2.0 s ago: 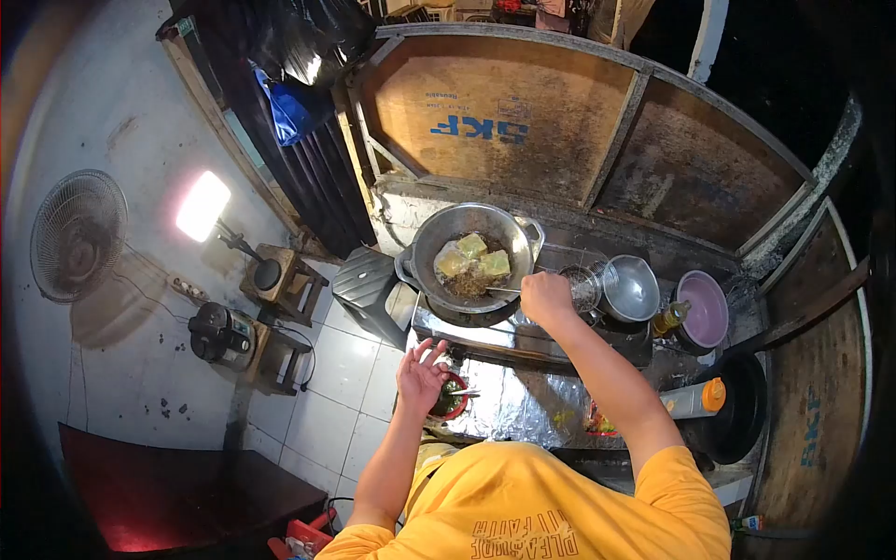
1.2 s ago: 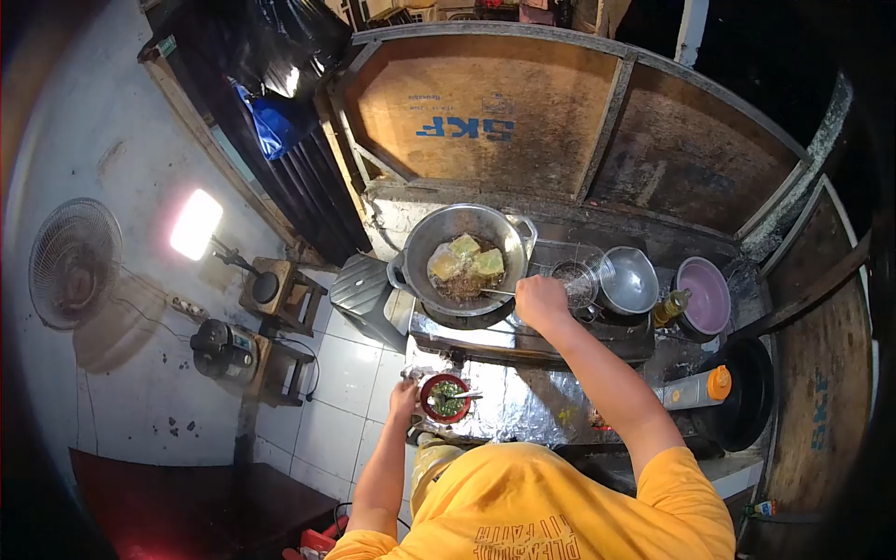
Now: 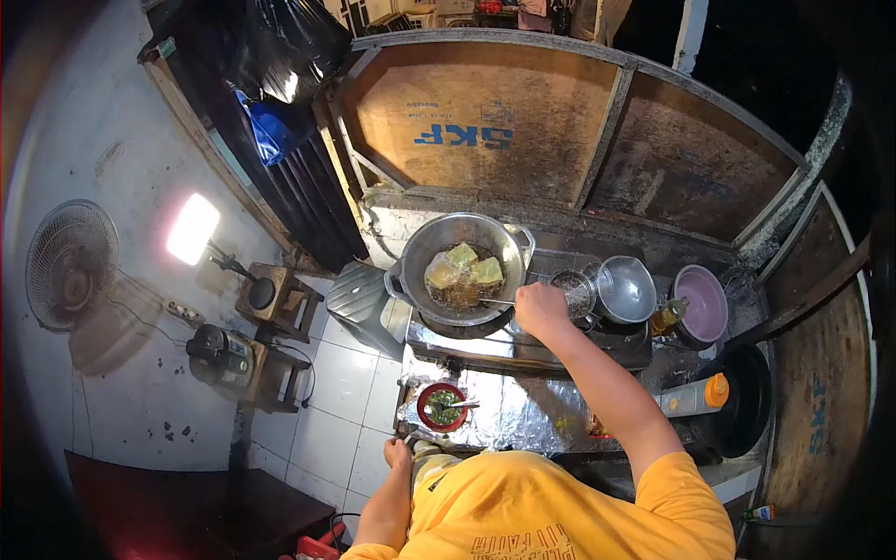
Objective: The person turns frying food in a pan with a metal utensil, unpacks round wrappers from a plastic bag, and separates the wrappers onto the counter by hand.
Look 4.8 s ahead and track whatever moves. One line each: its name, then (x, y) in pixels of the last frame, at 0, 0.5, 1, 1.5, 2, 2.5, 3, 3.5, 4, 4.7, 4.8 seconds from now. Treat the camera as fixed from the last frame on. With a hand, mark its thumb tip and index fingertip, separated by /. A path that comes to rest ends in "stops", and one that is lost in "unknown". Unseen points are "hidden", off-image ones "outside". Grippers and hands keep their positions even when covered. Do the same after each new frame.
left hand: (401, 440)/(399, 438) (399, 443)/(396, 442) (398, 444)/(396, 442) (399, 443)/(397, 441) (399, 443)/(397, 442) (399, 443)/(397, 442) (399, 444)/(397, 441) (402, 436)/(399, 433) (428, 390)/(433, 384) (405, 407)/(408, 400) (407, 406)/(409, 399)

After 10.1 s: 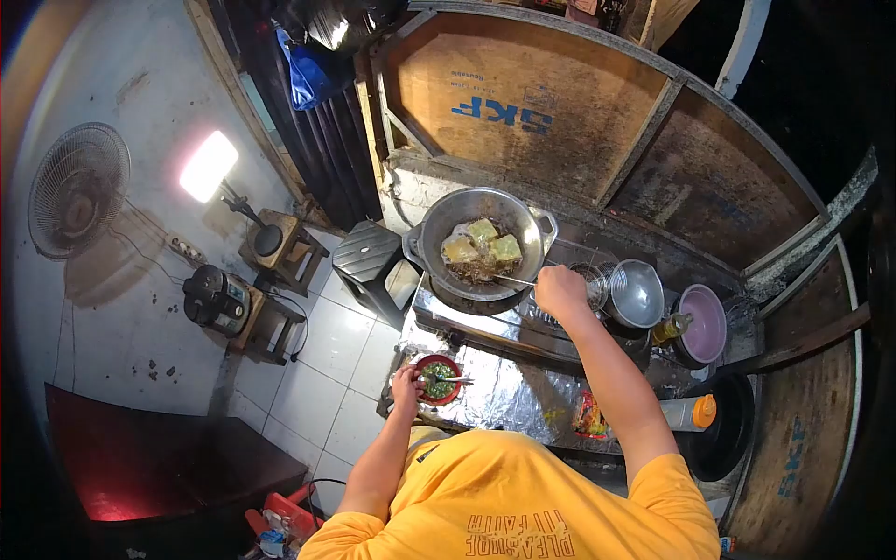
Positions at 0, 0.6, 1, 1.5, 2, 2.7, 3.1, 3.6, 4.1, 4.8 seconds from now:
long-handled metal ladle: (510, 279) (507, 276) (505, 275) (505, 274) (506, 274) (486, 280) (498, 287) stops
black stove knob: (452, 339) (452, 339) (454, 337) (453, 335) (454, 334) (422, 342) (427, 341) (432, 340) (447, 338) (448, 338)
left hand: (411, 370)/(414, 364) (446, 350)/(440, 346) (461, 342)/(451, 347) (461, 340)/(451, 345) (461, 341)/(451, 345) (413, 348)/(419, 351) (394, 357)/(401, 356) (438, 346)/(434, 346) (446, 346)/(450, 349) (446, 346)/(449, 348)
right hand: (546, 288)/(548, 287) (546, 287)/(548, 288) (540, 285)/(545, 289) (541, 284)/(545, 289) (537, 284)/(544, 288) (519, 291)/(529, 287) (514, 302)/(524, 301) stops

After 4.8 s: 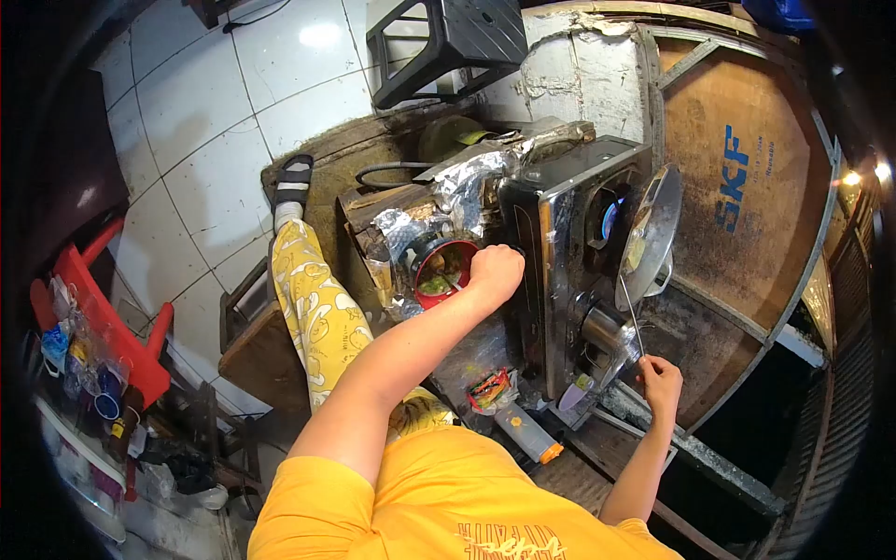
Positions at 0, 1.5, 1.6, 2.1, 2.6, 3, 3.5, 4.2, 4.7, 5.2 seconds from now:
long-handled metal ladle: (630, 309) (640, 311) (648, 317) (675, 348) (683, 346) (699, 337) (710, 332) (704, 327) (713, 328) (694, 328)
square fried wrapper parcel: (631, 215) (631, 215) (631, 215) (631, 215) (631, 215) (647, 262) (679, 304) (721, 378) stops
square fried wrapper parcel: (643, 217) (643, 217) (643, 217) (643, 217) (643, 217) (655, 217) (663, 264) (700, 306) stops
left hand: (510, 265)/(505, 266) (540, 301)/(523, 294) (561, 327)/(543, 318) (598, 405)/(586, 395) (615, 411)/(602, 406) (620, 405)/(607, 399) (617, 406)/(605, 399) (625, 414)/(611, 411) stops
right hand: (644, 359)/(643, 361) (655, 363)/(654, 361) (658, 364)/(658, 362) (672, 375)/(667, 371) (677, 370)/(668, 367) (686, 363)/(677, 360) (697, 356)/(689, 353) (702, 343)/(696, 338) (708, 345)/(706, 340) (698, 346)/(696, 339)

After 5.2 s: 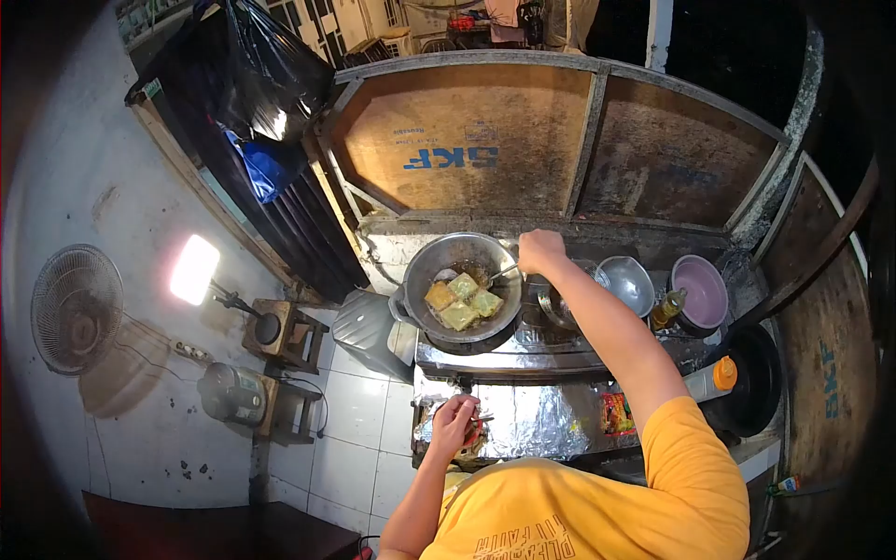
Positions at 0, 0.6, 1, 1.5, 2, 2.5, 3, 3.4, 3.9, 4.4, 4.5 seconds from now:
long-handled metal ladle: (500, 273) (503, 270) (508, 269) (503, 255) (504, 251) (503, 263) (508, 267) (514, 284) (533, 280) (500, 302) (498, 307)
square fried wrapper parcel: (463, 286) (466, 283) (470, 272) (467, 267) (459, 275) stops
square fried wrapper parcel: (484, 302) (484, 302) (484, 302) (484, 302) (484, 302) (484, 302) (484, 302) (479, 290) (490, 288) (460, 314) (461, 316)
right hand: (528, 259)/(529, 254) (535, 254)/(535, 252) (542, 255)/(547, 253) (540, 242)/(541, 239) (539, 243)/(540, 246) (538, 254)/(540, 257) (530, 252)/(532, 253) (550, 274)/(551, 272) (572, 268)/(572, 267) (539, 307)/(541, 306) (540, 322)/(541, 319)

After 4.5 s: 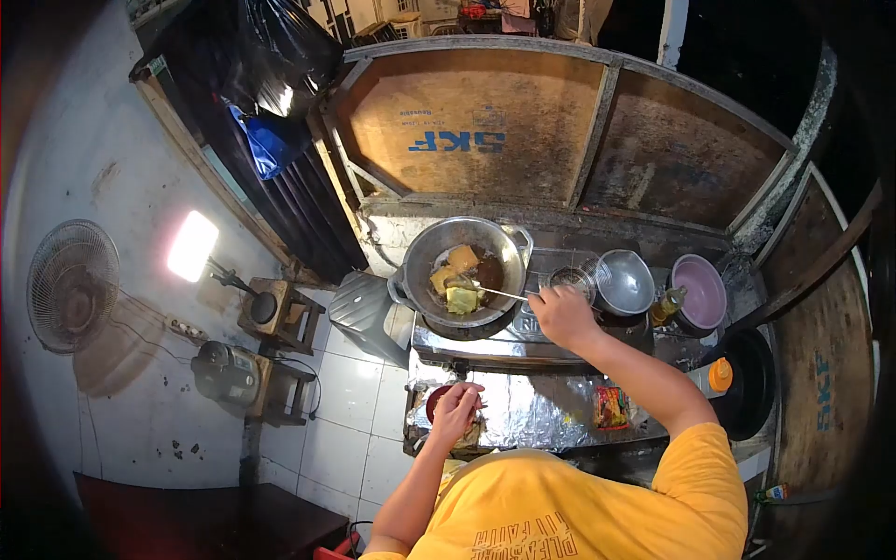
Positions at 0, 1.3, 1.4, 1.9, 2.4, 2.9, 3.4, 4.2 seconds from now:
long-handled metal ladle: (500, 293) (512, 269) (511, 272) (526, 274) (532, 251) (526, 251) (500, 259) (482, 258)
square fried wrapper parcel: hidden (480, 274) (480, 274) (483, 272) (493, 264) (470, 292) stops
right hand: (541, 309)/(542, 306) (528, 262)/(530, 263) (534, 266)/(536, 266) (562, 269)/(563, 269) (561, 247)/(565, 248) (563, 255)/(568, 258) (534, 270)/(537, 270) (512, 256)/(516, 257)

